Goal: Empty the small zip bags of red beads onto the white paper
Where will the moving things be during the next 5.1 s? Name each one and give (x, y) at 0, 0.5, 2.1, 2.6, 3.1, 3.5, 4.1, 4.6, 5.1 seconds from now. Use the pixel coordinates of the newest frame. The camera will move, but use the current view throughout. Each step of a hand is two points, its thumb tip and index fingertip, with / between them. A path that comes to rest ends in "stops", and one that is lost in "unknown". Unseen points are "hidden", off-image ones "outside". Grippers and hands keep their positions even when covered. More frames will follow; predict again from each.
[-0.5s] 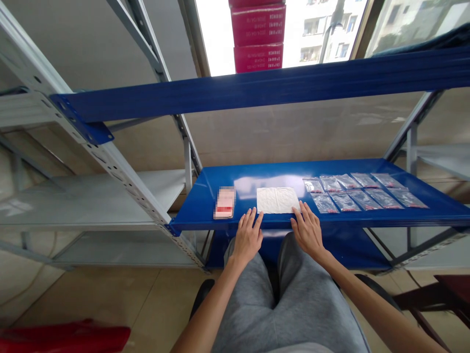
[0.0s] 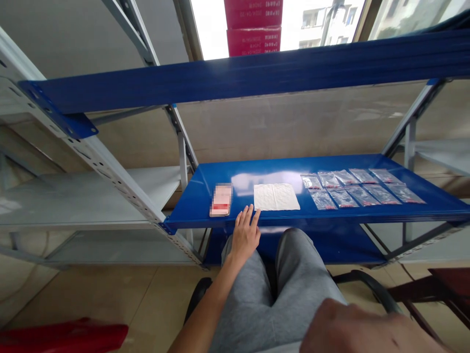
small clear zip bag: (322, 200) (322, 200) (322, 200) (322, 200) (322, 200) (322, 200) (322, 200) (320, 203) (302, 195)
black armchair: (272, 282) (272, 282) (270, 275) (266, 263) (271, 262) (266, 263) (270, 258) stops

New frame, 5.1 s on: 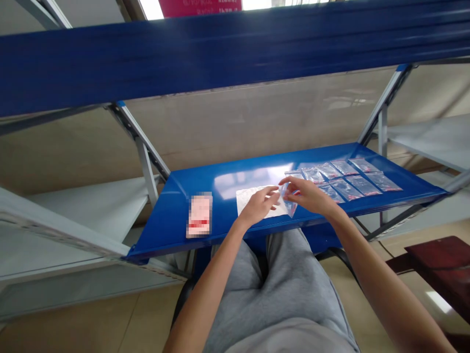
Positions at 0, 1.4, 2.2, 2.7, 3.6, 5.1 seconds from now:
small clear zip bag: (289, 200) (267, 218) (265, 210) (260, 207) (261, 205) (253, 195)
left hand: (280, 198)/(282, 189) (272, 215)/(264, 220) (255, 206)/(258, 205) (261, 206)/(262, 201) (254, 205)/(256, 200) (248, 199)/(247, 196)
right hand: (285, 196)/(279, 186) (271, 212)/(272, 224) (272, 210)/(278, 217) (262, 200)/(267, 205) (266, 202)/(270, 202) (260, 188)/(260, 189)

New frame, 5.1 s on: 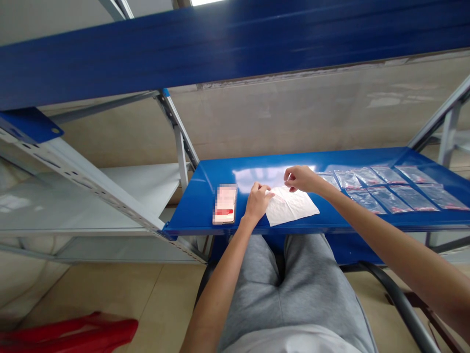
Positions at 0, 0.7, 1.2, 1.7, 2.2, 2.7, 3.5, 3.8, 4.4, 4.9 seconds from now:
small clear zip bag: (278, 190) (279, 189) (280, 189) (280, 189) (279, 189) (282, 191) (291, 195) stops
left hand: (272, 194)/(271, 191) (272, 193)/(272, 190) (271, 193)/(271, 191) (272, 193)/(271, 192) (272, 193)/(270, 190) (271, 192)/(270, 192) (285, 205)/(289, 206) (283, 205)/(288, 209) (280, 196)/(283, 199) (280, 199)/(285, 196)
right hand: (287, 185)/(286, 185) (286, 188)/(284, 180) (286, 178)/(291, 182) (285, 177)/(291, 183) (285, 189)/(288, 186) (292, 186)/(294, 186) (295, 188)/(299, 186) stops

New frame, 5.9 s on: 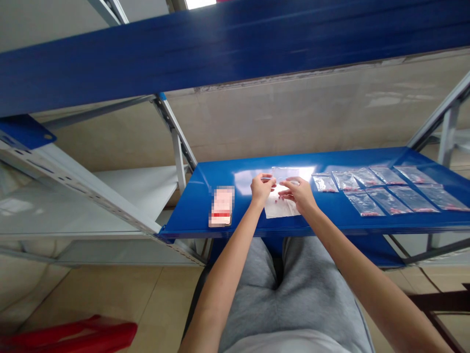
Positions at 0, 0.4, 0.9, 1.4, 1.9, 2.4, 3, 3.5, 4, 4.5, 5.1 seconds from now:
small clear zip bag: (275, 183) (266, 176) stops
small clear zip bag: (325, 183) (325, 183) (325, 183) (325, 183) (321, 179) (312, 178) (300, 176) (279, 193) (281, 202) stops
left hand: (275, 179)/(272, 176) (260, 169)/(259, 166) (269, 181)/(268, 178) (274, 209)/(274, 202) (272, 206)/(273, 208) (276, 194)/(278, 197) (272, 179)/(276, 180) (272, 189)/(272, 188) (281, 194)/(278, 195) (285, 201)/(289, 198) (283, 200)/(287, 194)
right hand: (281, 182)/(286, 180) (306, 181)/(304, 179) (299, 198)/(294, 198) (298, 201)/(293, 201) (314, 184)/(315, 183) (319, 186)/(314, 184) (308, 184)/(302, 182) (289, 200)/(278, 203) (279, 197)/(280, 199) (281, 198)/(284, 206) (281, 198)/(286, 207)

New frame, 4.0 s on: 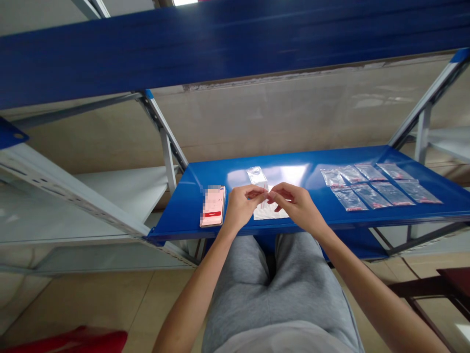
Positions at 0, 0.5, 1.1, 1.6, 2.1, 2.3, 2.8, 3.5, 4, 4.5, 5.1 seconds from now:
small clear zip bag: (267, 199) (272, 201) (271, 201) (270, 199) (272, 193) (264, 191) (268, 194) (281, 183) (275, 187) stops
left hand: (271, 193)/(268, 194) (275, 198)/(279, 196) (273, 198)/(277, 192) (261, 194)/(272, 195) (268, 189)/(271, 186) (265, 188)/(265, 183) (270, 193)/(270, 187) (268, 181)/(270, 177) (270, 189)/(275, 182) (269, 190)/(272, 189) (268, 191)/(272, 190)
right hand: (268, 194)/(269, 197) (270, 196)/(274, 204) (270, 196)/(275, 204) (278, 198)/(283, 207) (283, 184)/(283, 185) (280, 190)/(275, 188) (278, 193)/(277, 191) (285, 184)/(290, 183) (286, 184)/(282, 187) (279, 187)/(278, 187) (280, 183)/(282, 188)

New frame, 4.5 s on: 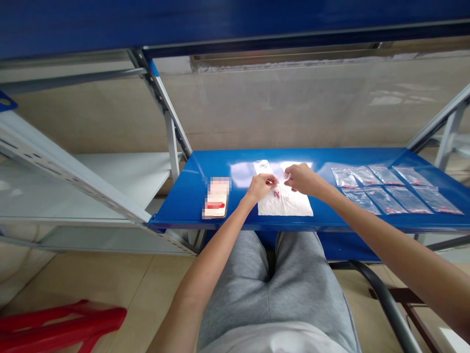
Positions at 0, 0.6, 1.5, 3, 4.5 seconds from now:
small clear zip bag: (282, 181) (283, 182) (283, 184) (264, 167) (267, 168)
left hand: (275, 185)/(279, 185) (275, 186)/(279, 185) (277, 182)/(279, 181) (260, 173)/(261, 164) (308, 202)/(312, 194)
right hand: (287, 183)/(286, 183) (289, 178)/(290, 184) (288, 189)/(290, 191) (271, 168)/(267, 166) (347, 202)/(346, 201)

